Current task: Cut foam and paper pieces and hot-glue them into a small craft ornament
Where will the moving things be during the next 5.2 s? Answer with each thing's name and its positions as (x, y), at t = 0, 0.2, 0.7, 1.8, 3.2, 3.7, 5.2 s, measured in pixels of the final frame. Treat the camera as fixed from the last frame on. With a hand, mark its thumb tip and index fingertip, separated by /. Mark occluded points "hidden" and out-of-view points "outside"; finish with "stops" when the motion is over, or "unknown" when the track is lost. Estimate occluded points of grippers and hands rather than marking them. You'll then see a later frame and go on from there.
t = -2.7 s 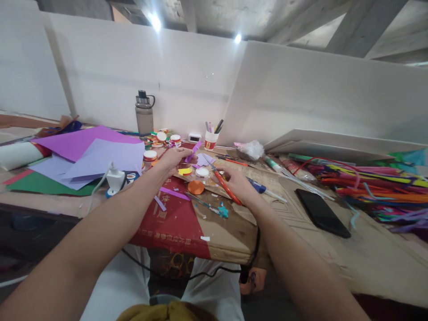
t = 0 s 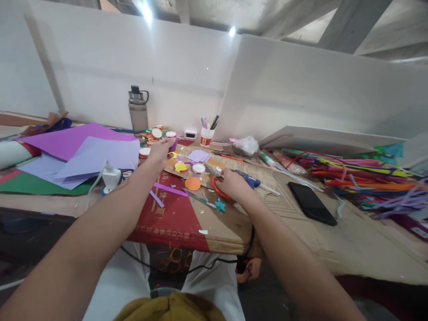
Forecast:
small purple paper strip: (174, 145) (172, 146) (165, 144) (161, 142) (172, 141) (172, 140) (197, 154)
left hand: (177, 139)/(175, 141) (174, 138)/(173, 140) (170, 145)/(168, 144) (165, 141)/(164, 141) (177, 143)/(176, 143) (176, 141)/(176, 141) (198, 150)/(198, 152)
right hand: (216, 180)/(221, 176) (215, 183)/(221, 183) (189, 162)/(187, 160) (184, 162)/(178, 158) (189, 153)/(192, 152) (190, 164)/(192, 162) (201, 150)/(202, 152)

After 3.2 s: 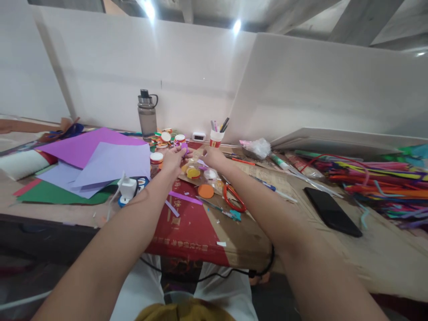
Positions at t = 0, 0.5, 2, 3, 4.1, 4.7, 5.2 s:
small purple paper strip: (184, 146) (184, 145) (211, 160) (199, 153) (191, 190) (195, 162) (205, 162)
left hand: (189, 148)/(188, 148) (188, 146)/(188, 146) (212, 157)/(212, 158) (200, 151)/(199, 154) (187, 192)/(192, 188) (191, 164)/(192, 165) (206, 159)/(205, 159)
right hand: (200, 157)/(203, 156) (201, 169)/(202, 166) (215, 156)/(216, 158) (204, 167)/(206, 171) (209, 164)/(214, 168) (191, 191)/(191, 191) (210, 159)/(211, 159)

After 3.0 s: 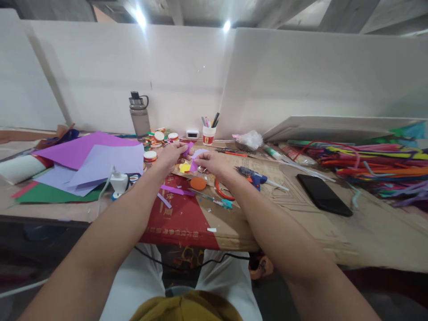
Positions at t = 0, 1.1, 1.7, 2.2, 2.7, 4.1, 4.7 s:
small purple paper strip: (189, 148) (182, 183) (185, 157) (193, 155) (199, 153) (201, 152) (196, 151)
left hand: (189, 146)/(189, 149) (178, 186)/(183, 182) (181, 158)/(182, 159) (195, 153)/(194, 153) (200, 155)/(202, 152) (202, 153)/(202, 154) (197, 146)/(192, 150)
right hand: (194, 161)/(196, 164) (199, 158)/(203, 161) (183, 184)/(183, 185) (198, 152)/(199, 153) (200, 150)/(202, 151) (202, 149)/(203, 151) (204, 148)/(204, 150)

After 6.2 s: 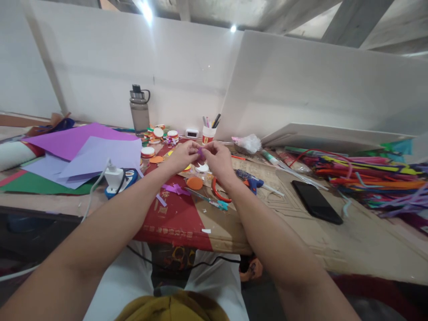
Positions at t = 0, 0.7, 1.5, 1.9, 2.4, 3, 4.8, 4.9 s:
scissors with red and yellow handles: (219, 187) (219, 187) (215, 181) (221, 177) (215, 171) (206, 161) hidden hidden
small purple paper strip: (200, 152) (203, 154) (188, 141) (186, 140) (188, 141) (194, 142) (185, 136) (185, 136)
left hand: (204, 154)/(202, 152) (203, 153)/(201, 154) (189, 144)/(186, 144) (189, 144)/(184, 144) (191, 143)/(186, 144) (197, 144)/(194, 142) (186, 136)/(184, 138) (186, 137)/(184, 138)
right hand: (203, 150)/(202, 151) (204, 147)/(204, 149) (216, 180)/(220, 178) (223, 178)/(224, 170) unknown

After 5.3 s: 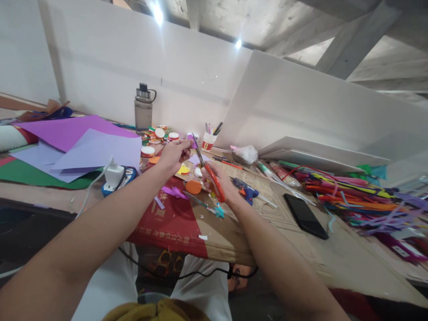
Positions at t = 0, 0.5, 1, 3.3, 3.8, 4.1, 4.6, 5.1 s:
small purple paper strip: (193, 141) (193, 141) (192, 141) (202, 146) stops
left hand: (195, 142)/(191, 144) (194, 142)/(191, 145) (195, 142)/(190, 145) (204, 150)/(201, 149) (203, 150)/(201, 149) (203, 150)/(201, 149) (201, 149)/(200, 148) (200, 146)/(197, 147)

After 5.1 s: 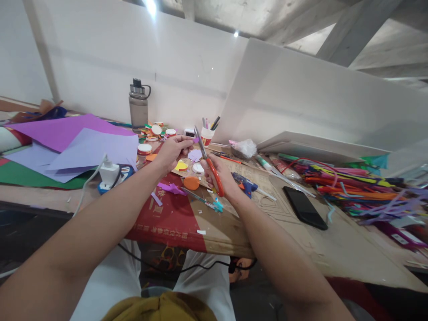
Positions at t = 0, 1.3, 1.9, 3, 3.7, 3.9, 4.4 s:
scissors with red and yellow handles: (209, 163) hidden (213, 159) (222, 154) (218, 154) (225, 155) (227, 155)
small purple paper strip: (195, 140) (191, 138) (196, 141) (201, 159) (204, 164) (207, 162) (208, 162)
left hand: (196, 142)/(192, 142) (190, 136)/(186, 139) (194, 140)/(190, 141) (199, 155)/(199, 153) (203, 162)/(202, 159) (200, 159)/(200, 156) (199, 157)/(198, 155)

